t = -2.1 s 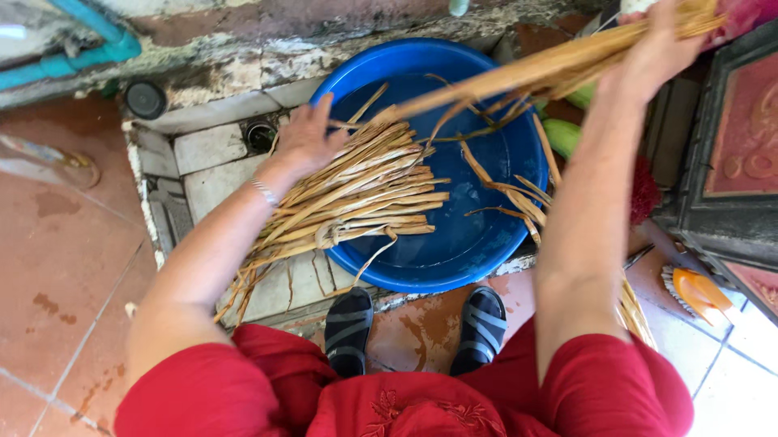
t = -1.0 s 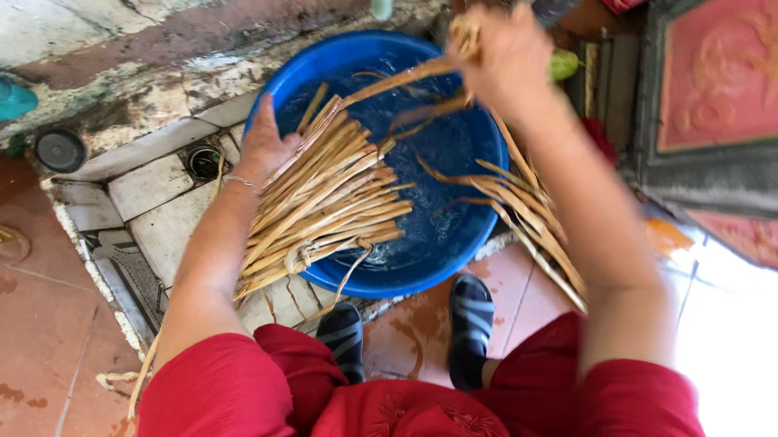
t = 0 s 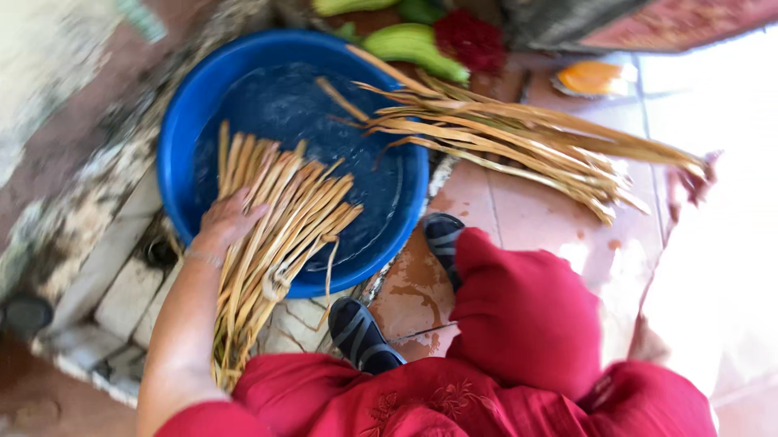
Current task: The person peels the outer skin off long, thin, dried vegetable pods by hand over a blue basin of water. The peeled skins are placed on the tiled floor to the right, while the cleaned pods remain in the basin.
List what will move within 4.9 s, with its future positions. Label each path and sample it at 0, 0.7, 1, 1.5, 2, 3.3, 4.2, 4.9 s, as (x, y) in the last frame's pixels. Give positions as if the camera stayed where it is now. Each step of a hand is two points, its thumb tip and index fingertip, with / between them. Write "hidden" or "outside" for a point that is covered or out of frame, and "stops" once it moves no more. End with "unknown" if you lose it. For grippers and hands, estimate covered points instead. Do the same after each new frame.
handful of dried tan stalks: (547, 125) (486, 138) (485, 137) hidden hidden hidden hidden hidden
long dried tan stalk: hidden (200, 171) (200, 171) (225, 172) (232, 108) (296, 140) (331, 141) (246, 108)
left hand: (267, 206)/(245, 187) (237, 220)/(222, 196) (236, 226)/(216, 201) (231, 182)/(226, 174) (249, 120)/(224, 101) (291, 141)/(308, 158) (287, 259)/(302, 272) (217, 217)/(208, 201)
right hand: (706, 101)/(692, 100) (643, 183)/(630, 191) (633, 177)/(674, 182) (366, 129)/(362, 121) (205, 58)/(197, 72) (280, 9)/(276, 19) outside (344, 53)/(337, 56)

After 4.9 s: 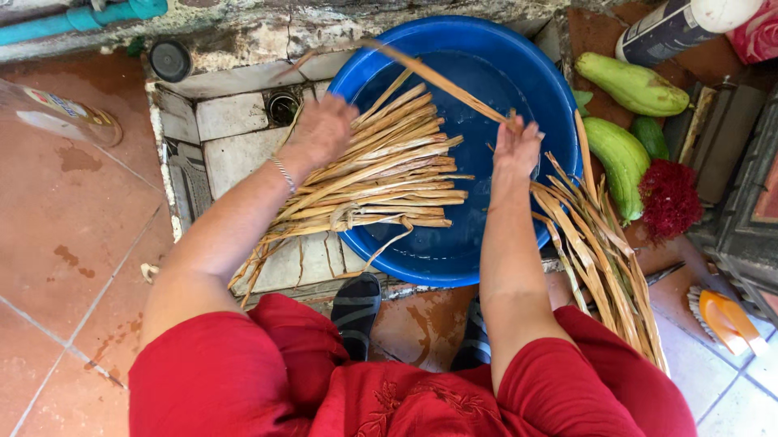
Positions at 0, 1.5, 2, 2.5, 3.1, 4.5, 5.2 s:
long dried tan stalk: (432, 76) (461, 147) (455, 127) (444, 115) (447, 94) (599, 81) (534, 172)
long dried tan stalk: hidden (398, 89) (434, 90) (462, 106) (448, 142) (575, 112) (475, 158)
thin pale dried stalk: (377, 104) hidden hidden hidden hidden hidden (370, 126)
left hand: (339, 130)/(345, 114) (394, 92)/(399, 90) (473, 73)/(466, 80) (470, 100)/(464, 123) (447, 151)/(444, 172) (360, 145)/(360, 141) (374, 134)/(373, 126)
right hand: (546, 111)/(537, 107) (507, 55)/(509, 47) (490, 58)/(476, 50) (546, 34)/(526, 39) (596, 33)/(578, 31) outside (457, 179)/(453, 162)

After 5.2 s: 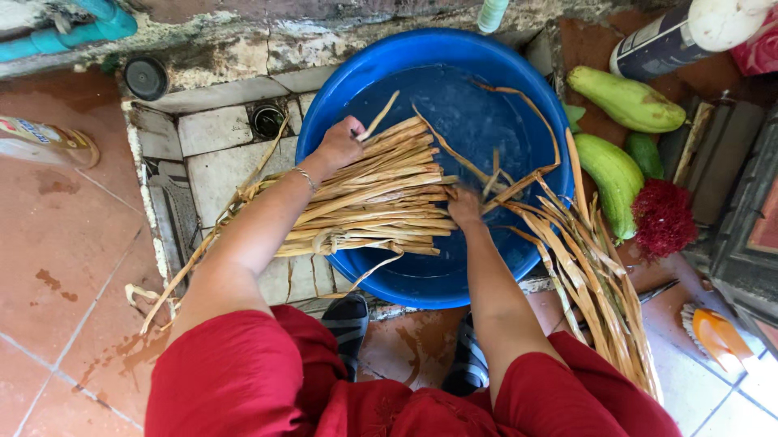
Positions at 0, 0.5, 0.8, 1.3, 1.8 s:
long dried tan stalk: (529, 180) (457, 134) (464, 101) (453, 129) (508, 121)
long dried tan stalk: (468, 166) (459, 141) (470, 101) (455, 129) (508, 121)
thin pale dried stalk: (359, 137) (399, 114) (412, 104) (430, 115) (469, 134)
left hand: (364, 144)/(363, 135) (397, 117)/(399, 120) (428, 99)/(431, 109) (440, 111)/(438, 132) (359, 173)/(356, 181)
right hand: (450, 188)/(446, 170) (468, 78)/(457, 70) (447, 81)/(436, 76) (507, 46)/(492, 49) (711, 50)/(686, 33)

